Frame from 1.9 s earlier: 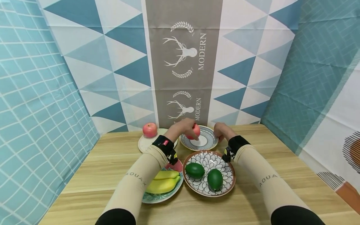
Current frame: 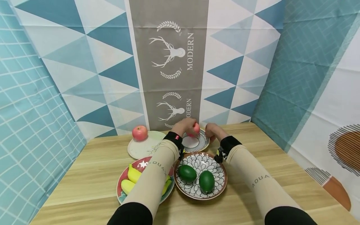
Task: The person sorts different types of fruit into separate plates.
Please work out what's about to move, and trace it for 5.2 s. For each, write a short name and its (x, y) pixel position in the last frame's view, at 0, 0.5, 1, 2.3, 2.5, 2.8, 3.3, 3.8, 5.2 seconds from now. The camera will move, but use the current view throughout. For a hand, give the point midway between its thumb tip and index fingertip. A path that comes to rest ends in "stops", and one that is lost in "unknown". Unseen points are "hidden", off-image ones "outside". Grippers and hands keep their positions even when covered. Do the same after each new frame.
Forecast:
red apple: (140, 133) (140, 133) (140, 133) (140, 133) (140, 133) (140, 133) (140, 134) (141, 133) (152, 126)
left hand: (194, 132) (194, 134) (192, 133) (159, 119) (154, 120) (148, 125) (143, 131) (141, 132) (151, 129)

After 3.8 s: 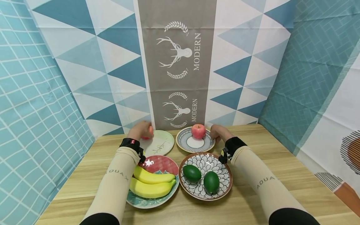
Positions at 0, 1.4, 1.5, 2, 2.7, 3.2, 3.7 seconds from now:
red apple: (147, 132) (157, 125) (159, 125) (169, 126) (179, 131) (184, 134) (184, 137)
left hand: (147, 131) (157, 128) (160, 128) (169, 129) (180, 134) (185, 137) (187, 139)

